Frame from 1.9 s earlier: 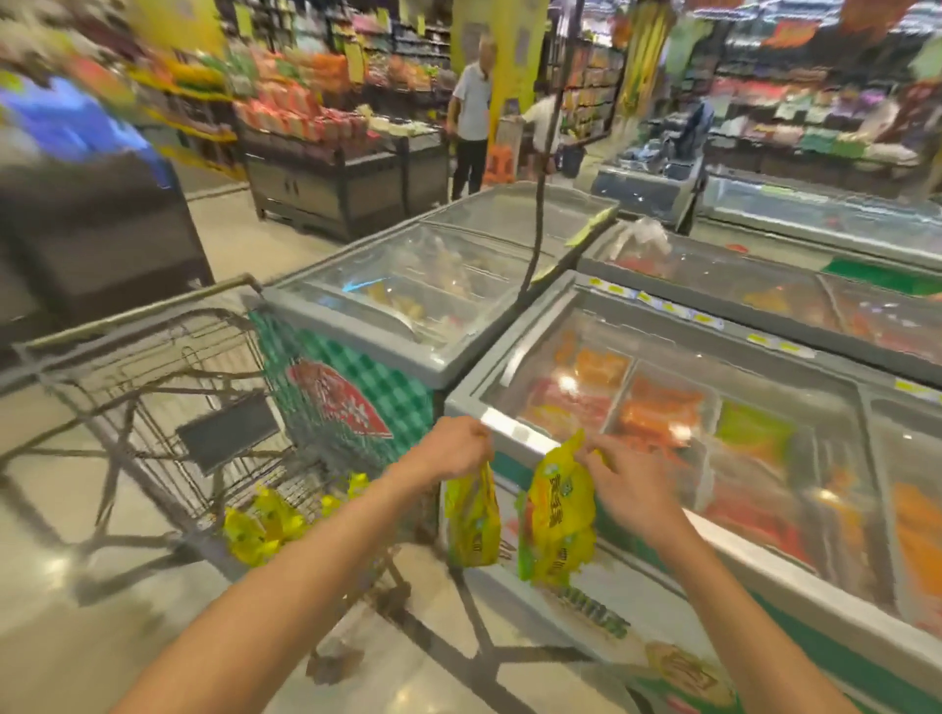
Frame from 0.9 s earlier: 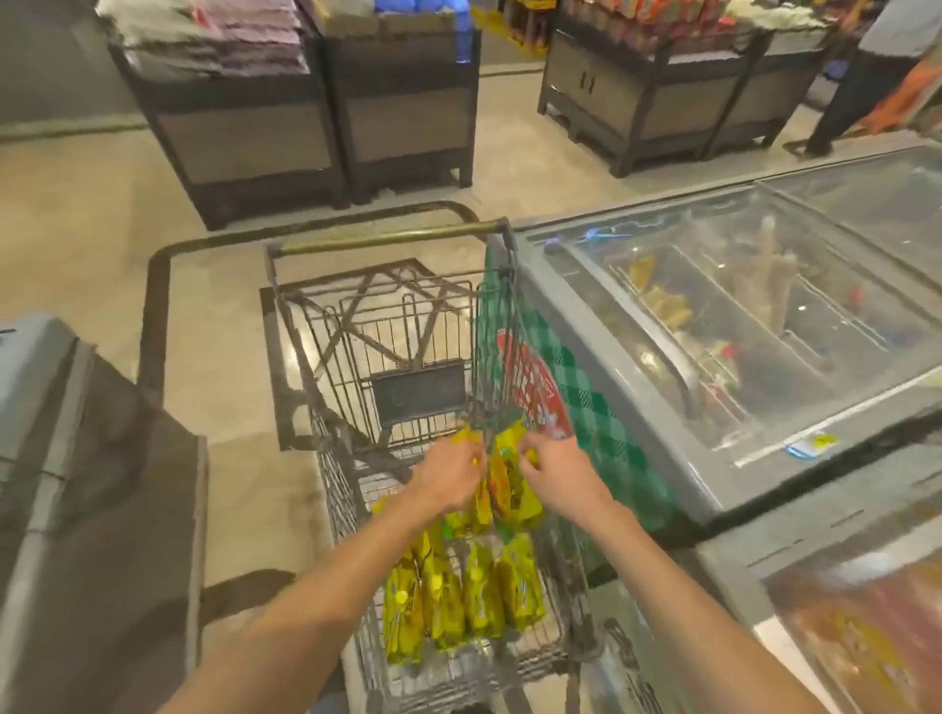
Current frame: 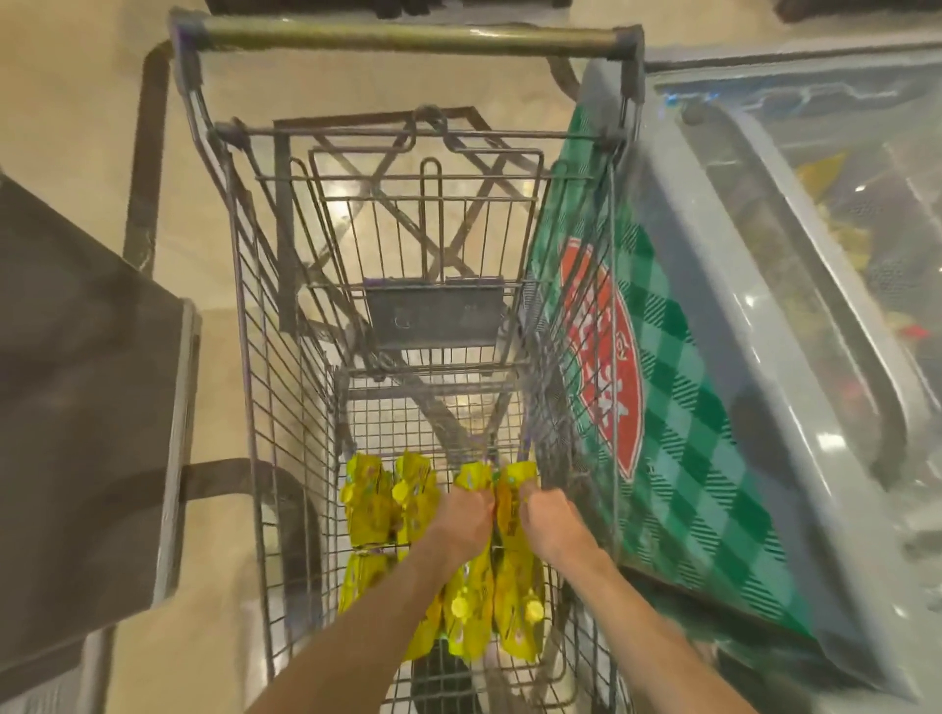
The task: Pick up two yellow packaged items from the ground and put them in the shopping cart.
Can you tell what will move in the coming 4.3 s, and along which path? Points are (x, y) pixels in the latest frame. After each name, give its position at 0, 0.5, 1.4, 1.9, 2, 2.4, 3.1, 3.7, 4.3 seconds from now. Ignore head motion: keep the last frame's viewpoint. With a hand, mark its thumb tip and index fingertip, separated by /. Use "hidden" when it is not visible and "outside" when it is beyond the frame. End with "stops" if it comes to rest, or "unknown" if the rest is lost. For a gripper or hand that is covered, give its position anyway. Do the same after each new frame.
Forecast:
yellow spouted pouch: (473, 486) (476, 514) stops
yellow spouted pouch: (515, 498) (515, 522) stops
left hand: (482, 503)/(482, 505) (493, 465)/(488, 443) outside/(526, 607) unknown
right hand: (532, 507)/(528, 498) (560, 464)/(556, 458) outside unknown

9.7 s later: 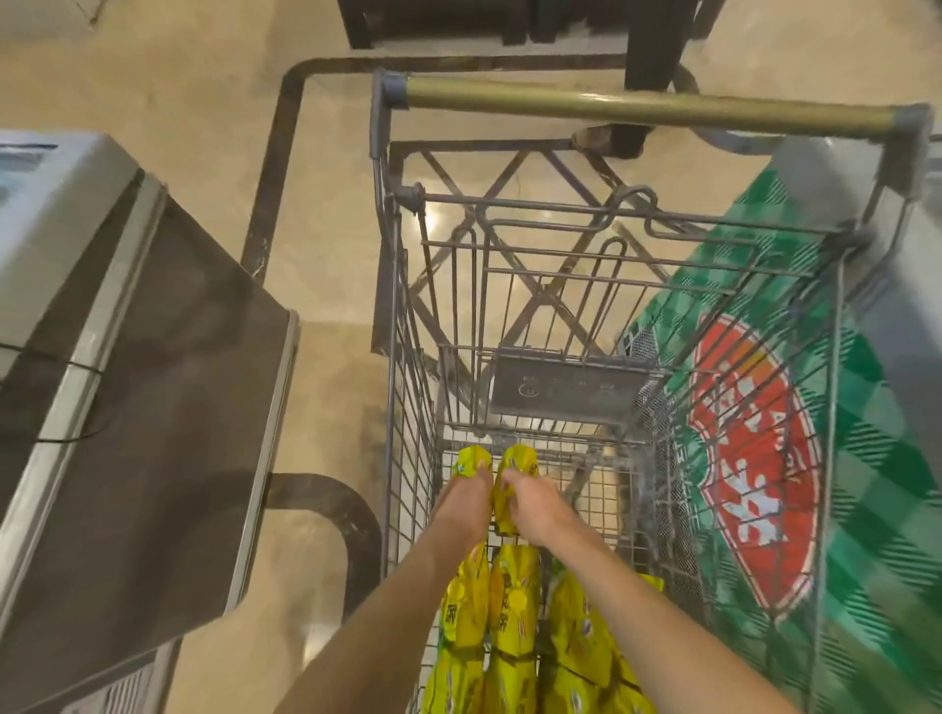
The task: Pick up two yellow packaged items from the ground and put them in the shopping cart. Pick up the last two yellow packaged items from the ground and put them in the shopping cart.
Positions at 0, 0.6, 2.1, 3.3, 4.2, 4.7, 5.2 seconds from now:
yellow spouted pouch: (473, 471) (460, 486) stops
right hand: (520, 500)/(500, 497) (566, 530)/(544, 491) unknown

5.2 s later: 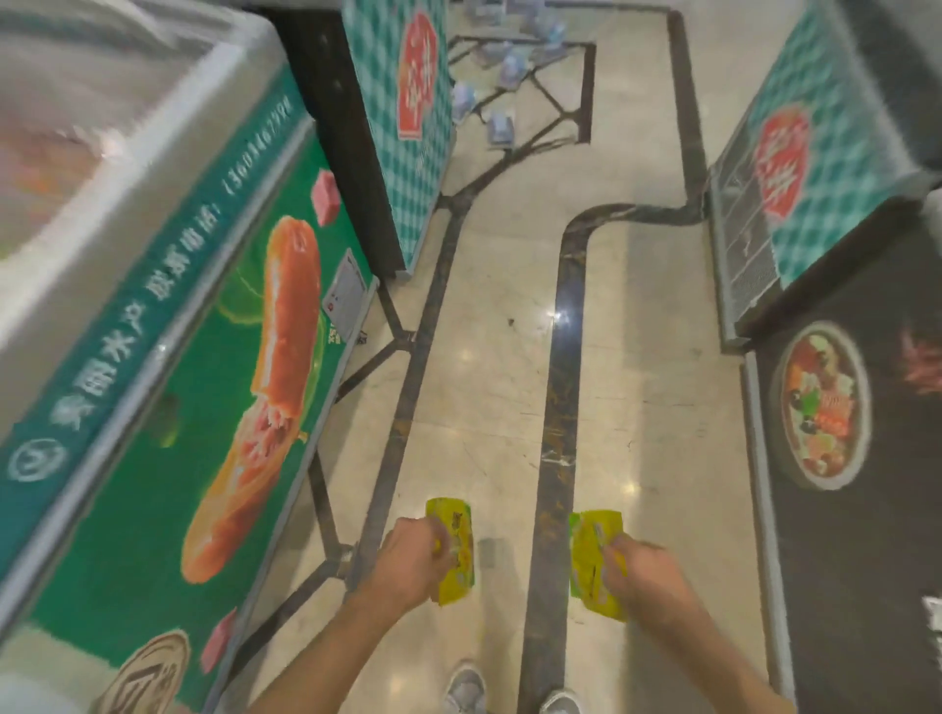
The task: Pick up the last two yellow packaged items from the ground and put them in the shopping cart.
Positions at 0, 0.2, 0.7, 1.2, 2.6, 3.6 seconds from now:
yellow spouted pouch: (452, 549) (409, 504) (219, 477) outside hidden hidden
yellow spouted pouch: (596, 561) (618, 514) (701, 450) outside hidden hidden
left hand: (452, 546)/(449, 550) (389, 502)/(397, 508) outside unknown
right hand: (606, 563)/(610, 561) (640, 514)/(643, 519) (910, 211)/(923, 275) unknown

